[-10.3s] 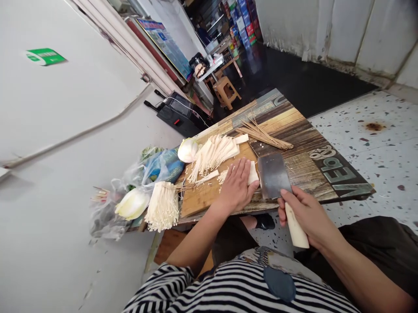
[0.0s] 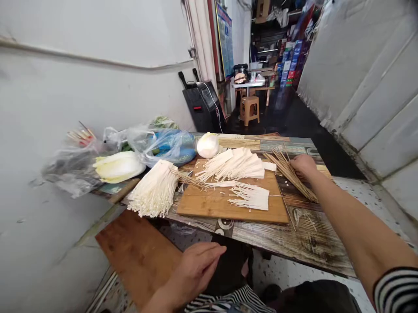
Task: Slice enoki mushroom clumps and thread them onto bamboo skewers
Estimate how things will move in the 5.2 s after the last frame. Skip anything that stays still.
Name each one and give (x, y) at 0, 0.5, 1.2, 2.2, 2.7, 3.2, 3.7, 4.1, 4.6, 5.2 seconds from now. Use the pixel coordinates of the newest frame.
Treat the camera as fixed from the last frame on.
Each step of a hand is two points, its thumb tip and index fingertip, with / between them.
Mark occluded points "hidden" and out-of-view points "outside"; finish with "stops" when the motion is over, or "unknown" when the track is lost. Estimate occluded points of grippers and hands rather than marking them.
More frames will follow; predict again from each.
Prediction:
single bamboo skewer: hidden (306, 147) (287, 266) (283, 255) stops
left hand: (214, 258)/(227, 252) (242, 244)/(252, 237) (266, 210)/(263, 191) unknown
right hand: (285, 159)/(290, 161) (300, 147)/(298, 148) (294, 296)/(289, 268) (293, 285)/(286, 262) (293, 284)/(285, 260) (292, 284)/(285, 262) (290, 284)/(284, 261) (290, 283)/(282, 261) (289, 282)/(283, 261) (288, 278)/(283, 261)

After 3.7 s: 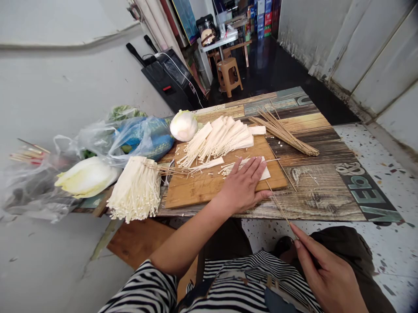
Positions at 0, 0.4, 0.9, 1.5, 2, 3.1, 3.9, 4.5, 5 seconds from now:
single bamboo skewer: (287, 218) (286, 219) (286, 218) (285, 219) (284, 219) (280, 214) (276, 205) (273, 201) (272, 197)
right hand: (300, 246)/(289, 225) (299, 245)/(288, 226) (298, 245)/(289, 225) (296, 242)/(288, 224) (291, 237)/(284, 221) (286, 230)/(278, 210) (289, 225)/(277, 204) (283, 221)/(272, 203) (285, 217)/(271, 199)

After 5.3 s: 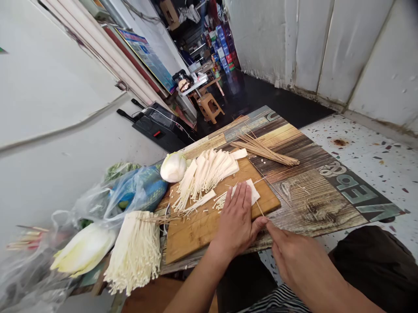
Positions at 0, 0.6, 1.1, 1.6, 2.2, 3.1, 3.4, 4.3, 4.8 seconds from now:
single bamboo skewer: (266, 220) (263, 217) (261, 212) (262, 212) (261, 210) (254, 221) (253, 219) (247, 217) (246, 216)
left hand: (266, 217)/(251, 188) (265, 214)/(250, 187) (262, 212)/(251, 187) (259, 209)/(245, 186) (257, 209)/(246, 186) (230, 239)/(223, 218) (241, 230)/(229, 208) (241, 225)/(228, 206) (238, 225)/(229, 206)
right hand: (280, 238)/(266, 223) (272, 229)/(262, 216) (266, 221)/(257, 209) (270, 222)/(259, 209) (273, 229)/(261, 213) (278, 235)/(257, 223) (279, 234)/(257, 223) (278, 232)/(243, 215) (270, 229)/(247, 219)

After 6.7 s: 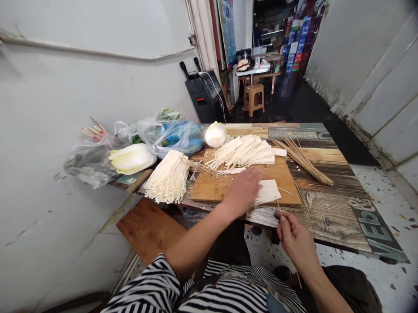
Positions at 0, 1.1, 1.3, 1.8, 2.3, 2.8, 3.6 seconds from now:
wide flat enoki slice: (261, 193) (271, 204) (273, 202) stops
narrow enoki strip: (234, 171) (265, 180) stops
single bamboo skewer: (285, 228) (299, 242) (304, 244) (304, 243) (302, 243) stops
left hand: (261, 185)/(263, 175) (275, 179)/(273, 176) (283, 201)/(274, 181) unknown
right hand: (281, 215)/(275, 214) (296, 230)/(288, 218) (298, 229)/(290, 216) (297, 226)/(289, 215) (296, 229)/(288, 218) stops

